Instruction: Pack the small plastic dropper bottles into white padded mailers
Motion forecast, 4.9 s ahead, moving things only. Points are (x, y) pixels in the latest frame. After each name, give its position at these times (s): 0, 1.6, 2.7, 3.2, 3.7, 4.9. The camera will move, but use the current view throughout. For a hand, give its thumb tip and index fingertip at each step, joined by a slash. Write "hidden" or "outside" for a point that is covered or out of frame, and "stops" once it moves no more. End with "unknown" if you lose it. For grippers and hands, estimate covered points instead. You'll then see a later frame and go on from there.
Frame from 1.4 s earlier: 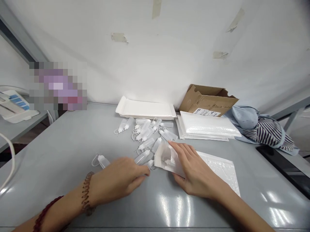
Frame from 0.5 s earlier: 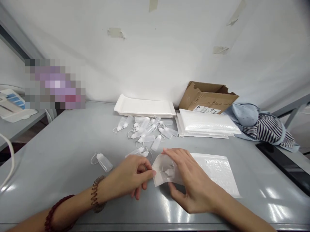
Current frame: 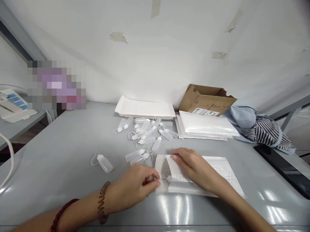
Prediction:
white padded mailer: (199, 175) (193, 180) (193, 176) (193, 178) (196, 174) (195, 171)
left hand: (159, 183)/(159, 188) (168, 187)/(171, 198) (167, 211)/(183, 196) (170, 205)/(179, 199) (163, 184)/(168, 190) (151, 171)/(149, 174)
right hand: (175, 155)/(174, 163) (170, 160)/(168, 169) (170, 158)/(168, 166) (171, 160)/(168, 168) (177, 153)/(175, 160) (168, 174)/(169, 174)

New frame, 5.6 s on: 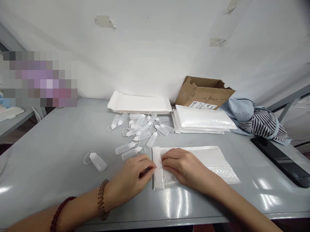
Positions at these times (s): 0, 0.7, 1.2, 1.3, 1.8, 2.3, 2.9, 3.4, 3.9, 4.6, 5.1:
white padded mailer: (194, 167) (193, 166) (195, 167) (195, 168) (194, 168) (192, 162) (243, 107) (208, 114) stops
white padded mailer: (139, 102) (139, 102) (139, 102) (139, 102) (139, 102) (139, 102) (139, 102) (139, 102) (139, 102) (140, 103) (159, 158)
left hand: (154, 169)/(156, 175) (156, 187)/(160, 180) (160, 191)/(162, 192) (158, 182)/(162, 183) (159, 186)/(162, 182) (157, 171)/(162, 166) (186, 114)/(183, 124) (183, 110)/(180, 110) (156, 108)/(153, 103) (140, 108)/(137, 112) (157, 190)/(159, 177)
right hand: (165, 165)/(161, 169) (163, 167)/(154, 161) (162, 168)/(153, 158) (164, 169)/(153, 159) (167, 184)/(153, 160) (167, 175)/(155, 154) (209, 125)/(216, 112) (197, 120)/(201, 111) (204, 118)/(203, 109) (198, 127)/(196, 121) (201, 135)/(196, 127)

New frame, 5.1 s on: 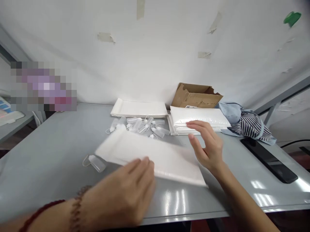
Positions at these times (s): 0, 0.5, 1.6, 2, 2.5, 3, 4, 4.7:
white padded mailer: (153, 157) (162, 165) (171, 168) (171, 162) (174, 161) (173, 164) stops
small plastic dropper bottle: (97, 164) (97, 164) (97, 164) (97, 164) (97, 164) (97, 164) (97, 164) (98, 170)
small plastic dropper bottle: (127, 155) (127, 155) (127, 155) (128, 152) (130, 150) (139, 150) hidden hidden
left hand: (151, 185)/(153, 174) (151, 170)/(153, 171) (143, 167)/(140, 172) (137, 153)/(135, 156) (127, 153)/(126, 156) (140, 155)/(143, 150) (142, 165)/(139, 175) (91, 172)/(94, 172)
right hand: (190, 136)/(186, 129) (156, 184)/(152, 151) (161, 184)/(151, 151) (173, 168)/(157, 150) (170, 171)/(157, 150) (165, 170)/(155, 149) (162, 171)/(152, 150) (165, 175)/(151, 154)

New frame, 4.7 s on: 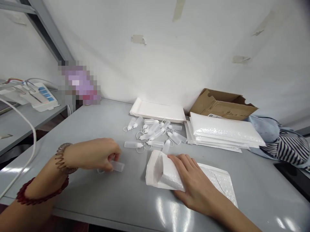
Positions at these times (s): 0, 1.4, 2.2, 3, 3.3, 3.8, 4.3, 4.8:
white padded mailer: (192, 177) (193, 187) (194, 175) (195, 178) (193, 183) (194, 189) (192, 185) (190, 181)
small plastic dropper bottle: (133, 145) (133, 145) (136, 149) (163, 167) hidden hidden hidden hidden
left hand: (109, 166)/(112, 166) (154, 200)/(151, 203) (136, 151)/(139, 149) (159, 170)/(162, 172) (158, 177)/(154, 187) (167, 195)/(164, 199) (162, 180)/(161, 189) (153, 163)/(143, 168)
right hand: (181, 186)/(167, 159) (176, 202)/(161, 167) (183, 180)/(173, 153) (179, 183)/(170, 155) (176, 191)/(164, 161) (174, 201)/(161, 164) (172, 197)/(161, 163) (167, 189)/(164, 158)

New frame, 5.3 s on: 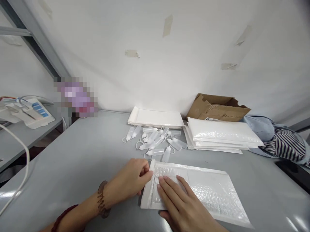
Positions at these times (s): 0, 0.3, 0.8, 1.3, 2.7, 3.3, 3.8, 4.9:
white padded mailer: (194, 191) (197, 192) (198, 191) (199, 193) (198, 192) (200, 192) (200, 193) (215, 195)
left hand: (154, 173)/(147, 180) (160, 181)/(161, 187) (160, 184)/(160, 184) (159, 173)/(156, 175) unknown
right hand: (162, 210)/(158, 190) (160, 211)/(156, 191) (168, 213)/(157, 202) (164, 215)/(158, 192) (164, 224)/(154, 202) (163, 221)/(156, 207) (162, 219)/(156, 204) (188, 212)/(174, 200)

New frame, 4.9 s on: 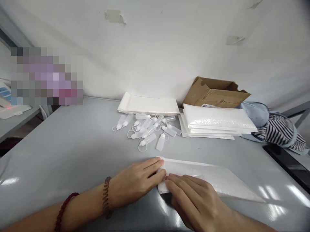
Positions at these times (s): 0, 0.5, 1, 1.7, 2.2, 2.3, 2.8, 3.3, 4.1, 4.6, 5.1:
white padded mailer: (206, 180) (223, 157) (227, 118) (228, 113) stops
white padded mailer: (148, 104) (148, 104) (148, 104) (148, 104) (148, 104) (148, 104) (148, 104) (148, 104) (125, 119) (169, 169) (191, 168)
left hand: (160, 177)/(167, 175) (172, 150)/(167, 158) (199, 114)/(200, 121) (198, 109)/(196, 112) (150, 108)/(148, 111) (138, 111)/(136, 114) (121, 122)/(119, 127) (110, 122)/(112, 125) (98, 116)/(100, 118) (143, 167)/(141, 168) (144, 147)/(139, 150)
right hand: (178, 197)/(165, 187) (243, 152)/(250, 142) (240, 128)/(257, 114) (226, 126)/(233, 117) (220, 128)/(229, 116) (220, 130)/(226, 119) (148, 111)/(148, 109) (151, 114)/(151, 108) (143, 126)/(133, 123) (155, 197)/(141, 152) (172, 179)/(161, 153)

